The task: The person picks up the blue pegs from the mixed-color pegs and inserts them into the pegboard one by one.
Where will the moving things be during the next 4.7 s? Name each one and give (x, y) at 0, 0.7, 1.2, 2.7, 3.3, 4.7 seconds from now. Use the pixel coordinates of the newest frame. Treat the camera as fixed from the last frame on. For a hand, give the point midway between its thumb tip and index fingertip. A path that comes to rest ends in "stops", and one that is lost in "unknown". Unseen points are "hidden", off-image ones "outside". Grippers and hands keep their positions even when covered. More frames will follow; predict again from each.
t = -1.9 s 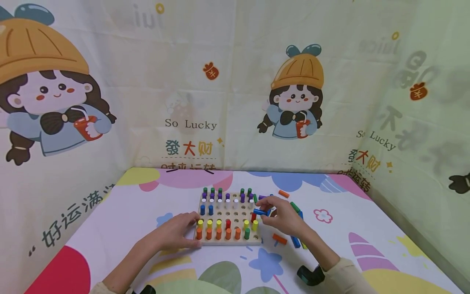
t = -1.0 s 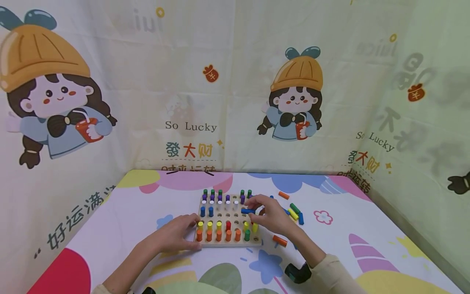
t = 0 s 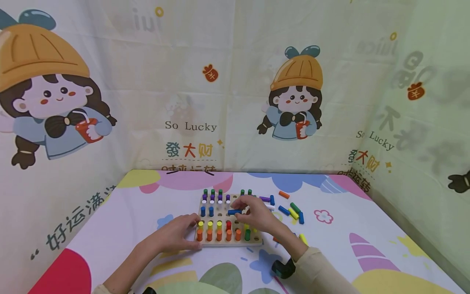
blue peg: (234, 212) (227, 213) (222, 214) stops
right hand: (232, 214) (223, 214) (220, 215) (218, 213) (228, 212) (250, 215)

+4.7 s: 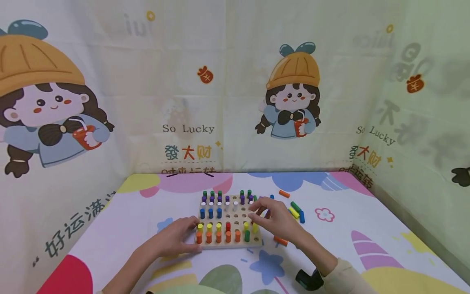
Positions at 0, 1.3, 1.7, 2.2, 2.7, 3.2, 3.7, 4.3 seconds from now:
right hand: (248, 217) (268, 216) (269, 216) (269, 216) (268, 216) (269, 217) (269, 221) (269, 224)

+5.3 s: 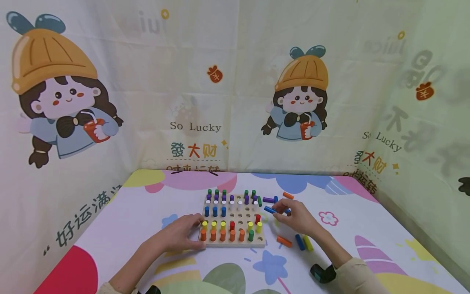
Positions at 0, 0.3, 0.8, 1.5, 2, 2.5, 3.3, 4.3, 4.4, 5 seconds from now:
blue peg: (269, 210) (266, 208) (262, 208) (251, 208) (244, 210) (241, 209) (236, 215) (232, 212) stops
right hand: (273, 215) (270, 214) (265, 212) (253, 213) (246, 215) (242, 213) (237, 218) (231, 211) (230, 210) (234, 212)

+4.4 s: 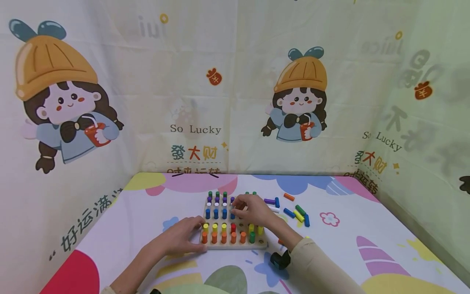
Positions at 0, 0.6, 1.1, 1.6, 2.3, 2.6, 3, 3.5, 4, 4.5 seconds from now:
right hand: (231, 212) (235, 214) (241, 222) (252, 231) (259, 237) (264, 241) (269, 245) (276, 246) (285, 246) (297, 247)

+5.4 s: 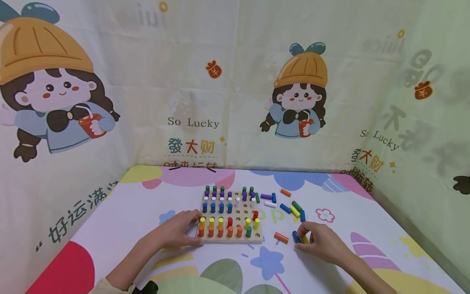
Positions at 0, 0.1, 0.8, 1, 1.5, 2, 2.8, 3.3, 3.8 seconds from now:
blue peg: (296, 238) (296, 238) (295, 237) (295, 236) (291, 232) (284, 227) (270, 219) (262, 214) (252, 209)
right hand: (298, 246) (298, 247) (301, 245) (301, 244) (298, 241) (290, 236) (275, 226) (266, 222) (257, 218)

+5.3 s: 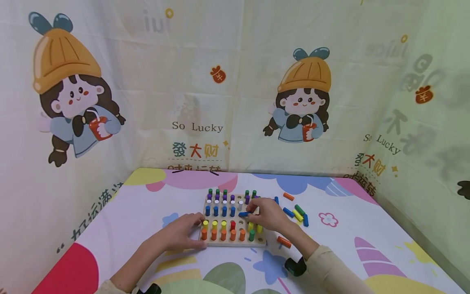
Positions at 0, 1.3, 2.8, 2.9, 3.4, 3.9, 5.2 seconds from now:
blue peg: (289, 212) (289, 212) (289, 212) (289, 212) (287, 210) (287, 212) (279, 210)
right hand: (247, 218) (251, 211) (281, 214) (282, 215) (286, 215) (290, 217) (282, 216)

